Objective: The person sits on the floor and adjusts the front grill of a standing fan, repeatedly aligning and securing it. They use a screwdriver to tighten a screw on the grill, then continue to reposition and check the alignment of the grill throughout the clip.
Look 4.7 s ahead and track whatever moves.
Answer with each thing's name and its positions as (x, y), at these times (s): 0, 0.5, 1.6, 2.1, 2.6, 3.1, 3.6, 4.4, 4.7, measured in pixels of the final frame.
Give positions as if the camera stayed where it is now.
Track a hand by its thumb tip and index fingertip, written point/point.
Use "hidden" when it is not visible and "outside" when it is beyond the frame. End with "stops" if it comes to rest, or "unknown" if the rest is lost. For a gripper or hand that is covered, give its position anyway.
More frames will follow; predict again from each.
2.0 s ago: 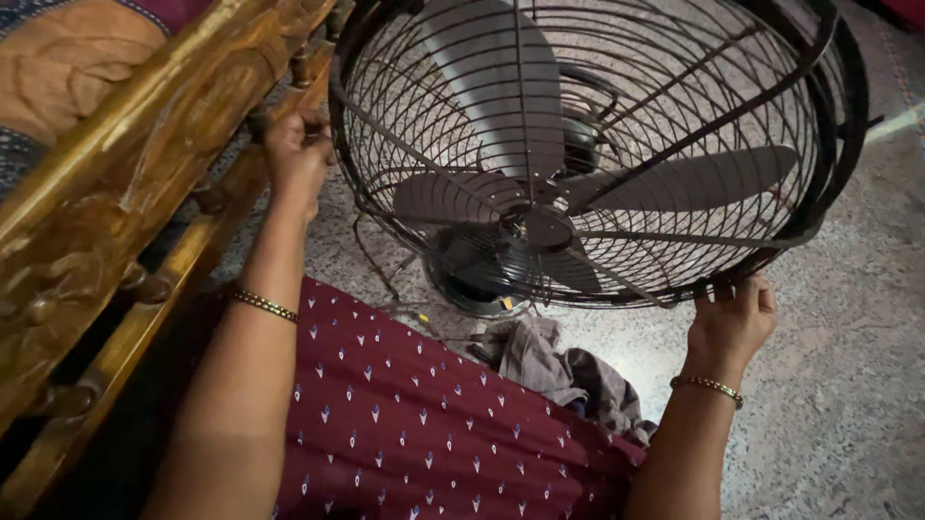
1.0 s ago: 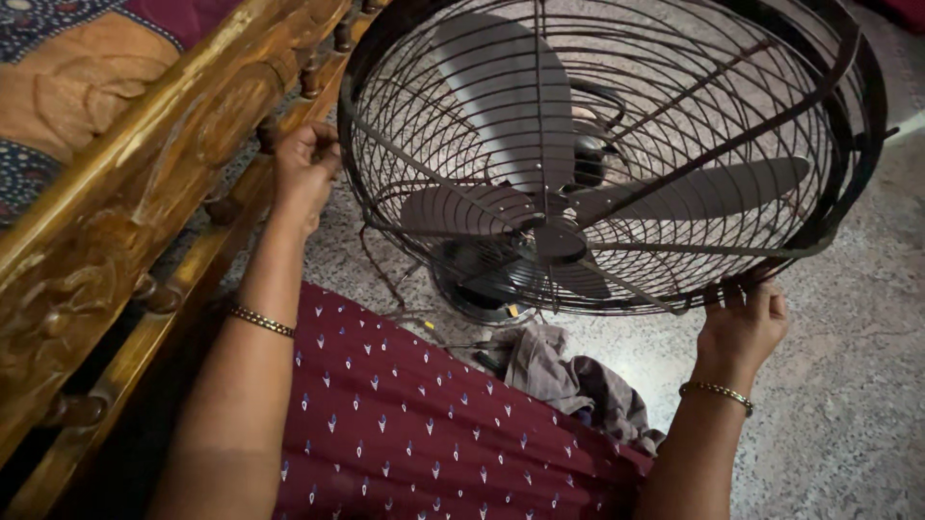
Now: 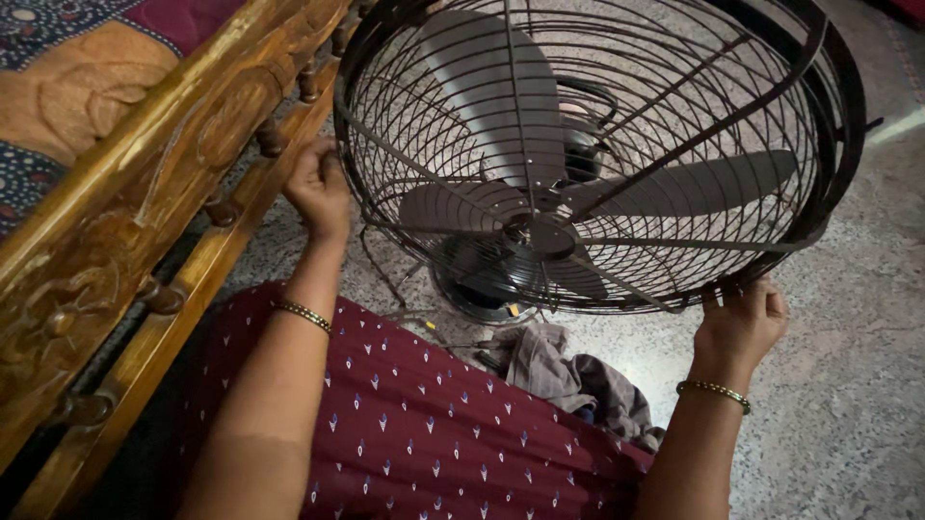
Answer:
round wire front grill: (567, 182) (569, 185) (573, 182) (578, 183) (604, 186) (646, 185) (657, 199) (649, 197) (625, 214)
black three-blade fan: (554, 185) (555, 186) (562, 185) (567, 186) (560, 186) (565, 185) (576, 184) (564, 181) (548, 180)
left hand: (330, 153)/(334, 142) (343, 159)/(338, 145) (342, 161)/(339, 158) (347, 177)/(336, 162) (372, 214)/(363, 203) (406, 262)/(395, 253) (411, 274)/(404, 264) (438, 285)/(426, 276) (480, 313)/(462, 301)
right hand: (763, 275)/(753, 276) (760, 276)/(752, 283) (762, 274)/(754, 273) (763, 274)/(772, 275) (377, 294)/(364, 283) (414, 280)/(394, 273) (424, 284)/(395, 272) (449, 293)/(436, 299) (474, 329)/(486, 318)

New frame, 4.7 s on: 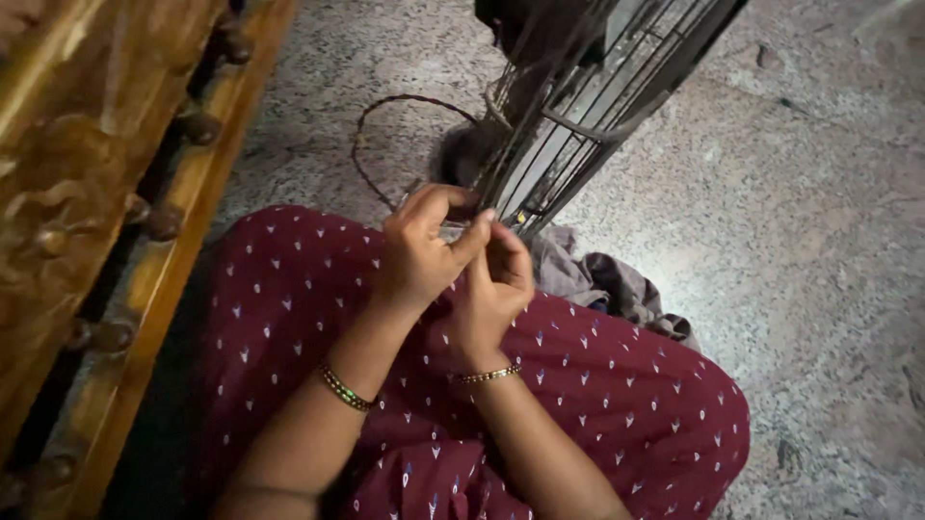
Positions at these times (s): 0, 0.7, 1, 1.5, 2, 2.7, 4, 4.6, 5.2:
round wire front grill: (629, 94) (630, 113) (631, 113) (655, 109) (630, 110) (644, 79) (544, 94) (523, 96) (518, 94)
black three-blade fan: (546, 65) (548, 83) (546, 84) (551, 88) (547, 82) (553, 69) (545, 84) (530, 85) (528, 85)
left hand: (487, 214)/(467, 204) (512, 227)/(494, 216) (514, 231)/(498, 215) (496, 225)/(501, 222) (485, 223)/(494, 221) (426, 201)/(417, 186) (405, 144)/(384, 125) (422, 183)/(405, 168) (417, 178)/(445, 185)
right hand: (480, 238)/(491, 226) (510, 243)/(542, 244) (529, 240)/(563, 231) (558, 233)/(574, 236) (533, 233)/(550, 237) (466, 253)/(476, 230) (620, 211)/(611, 199) (616, 216)/(619, 214) (604, 215)/(599, 199)

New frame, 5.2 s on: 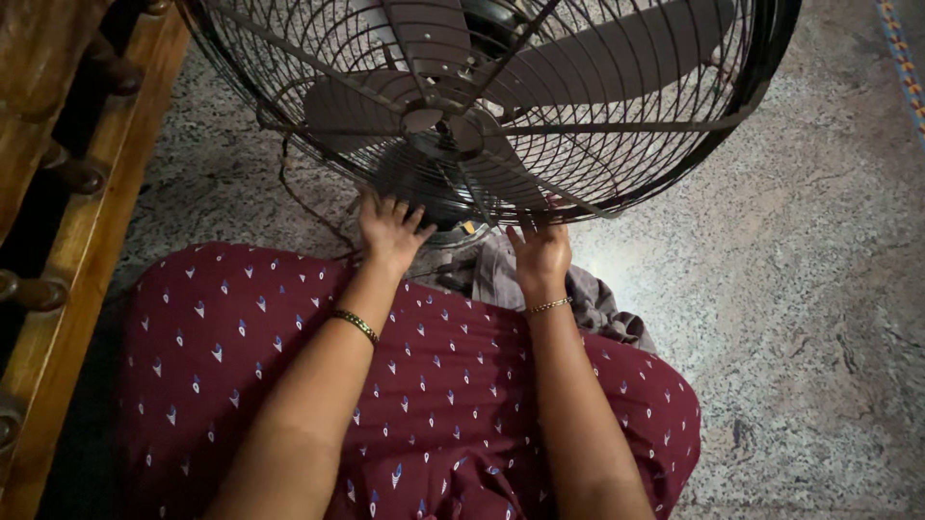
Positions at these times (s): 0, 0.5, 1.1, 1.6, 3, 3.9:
round wire front grill: (455, 94) (453, 98) (460, 98) (462, 106) (438, 77) (433, 79)
left hand: (357, 190)/(392, 193) (361, 192)/(394, 184) (395, 203)/(393, 197) (396, 199)/(398, 191) (454, 153)/(359, 102) (408, 136)/(376, 125)
right hand: (556, 214)/(550, 197) (551, 215)/(543, 196) (537, 215)/(534, 203) (528, 217)/(533, 207) (676, 169)/(670, 160) (737, 132)/(720, 135)

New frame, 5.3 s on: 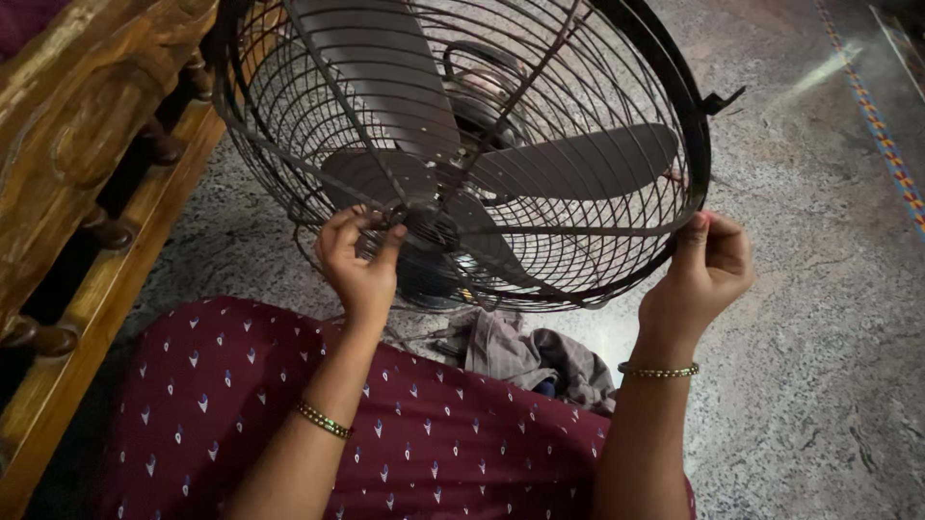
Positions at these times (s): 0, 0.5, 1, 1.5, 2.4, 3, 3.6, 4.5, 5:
round wire front grill: (419, 166) (419, 161) (431, 165) (462, 172) (504, 177) (504, 171) (480, 181) (488, 183) (494, 180)
black three-blade fan: (462, 162) (460, 160) (459, 155) (470, 161) (489, 167) (492, 169) (482, 168) (495, 162) (489, 167)
left hand: (404, 226)/(378, 218) (402, 221)/(378, 213) (360, 213)/(336, 196) (308, 203)/(240, 164) (250, 168)/(235, 147) (258, 148)/(252, 133) (241, 164)/(241, 160) (277, 213)/(268, 199) (267, 192)/(258, 181)
right hand: (700, 214)/(697, 219) (698, 220)/(691, 226) (701, 208)/(695, 219) (721, 182)/(714, 197) (743, 151)/(731, 160) (743, 158)/(731, 163) (695, 223)/(694, 216) (682, 241)/(676, 237) (680, 235)/(675, 237)

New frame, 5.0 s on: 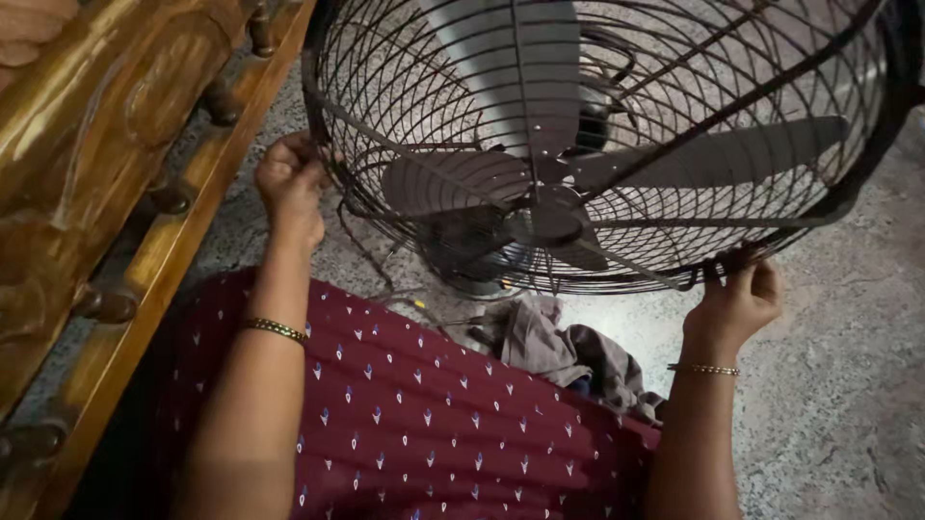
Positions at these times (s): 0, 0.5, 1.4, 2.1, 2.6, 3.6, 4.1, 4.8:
round wire front grill: (564, 173) (574, 175) (566, 175) (550, 185) (523, 200) (511, 203) (562, 217) (560, 344)
black three-blade fan: (561, 159) (568, 158) (564, 154) (554, 154) (535, 154) (537, 158) stops
left hand: (325, 160)/(318, 147) (331, 150)/(325, 142) (328, 133)/(321, 132) (338, 178)/(333, 171) (315, 192)/(312, 182) (324, 200)/(321, 187) (342, 219)/(339, 209) (534, 287)/(502, 267)
right hand: (753, 253)/(745, 255) (761, 252)/(755, 256) (767, 254)/(762, 261) (764, 257)/(756, 270) (736, 264)/(734, 278) (761, 270)/(746, 281) (879, 297)/(854, 308) (615, 240)/(631, 241)

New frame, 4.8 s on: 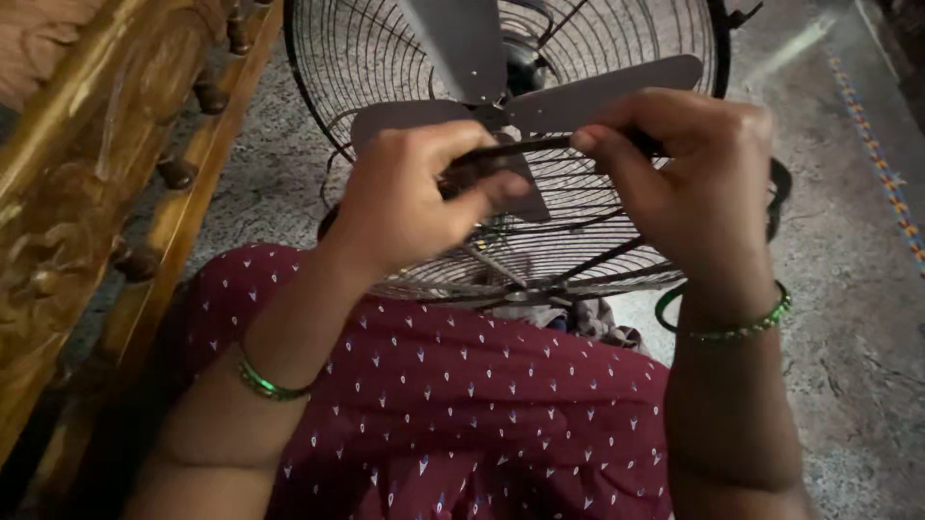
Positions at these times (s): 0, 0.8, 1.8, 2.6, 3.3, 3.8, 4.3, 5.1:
round wire front grill: (549, 231) (549, 139) (521, 107) (530, 115) (529, 123) (520, 122) (508, 119) (522, 119)
left hand: (523, 187)/(492, 186) (267, 124)/(286, 151) (306, 79)/(297, 54) (308, 122)/(299, 96) (305, 119)/(301, 100) (305, 116)/(294, 100) (295, 121)/(289, 95) (305, 102)/(302, 83)
right hand: (582, 130)/(594, 129) (700, 225)/(693, 207) (720, 174)/(740, 159) (727, 178)/(731, 168) (720, 203)/(710, 206) (699, 218)/(700, 207) stops

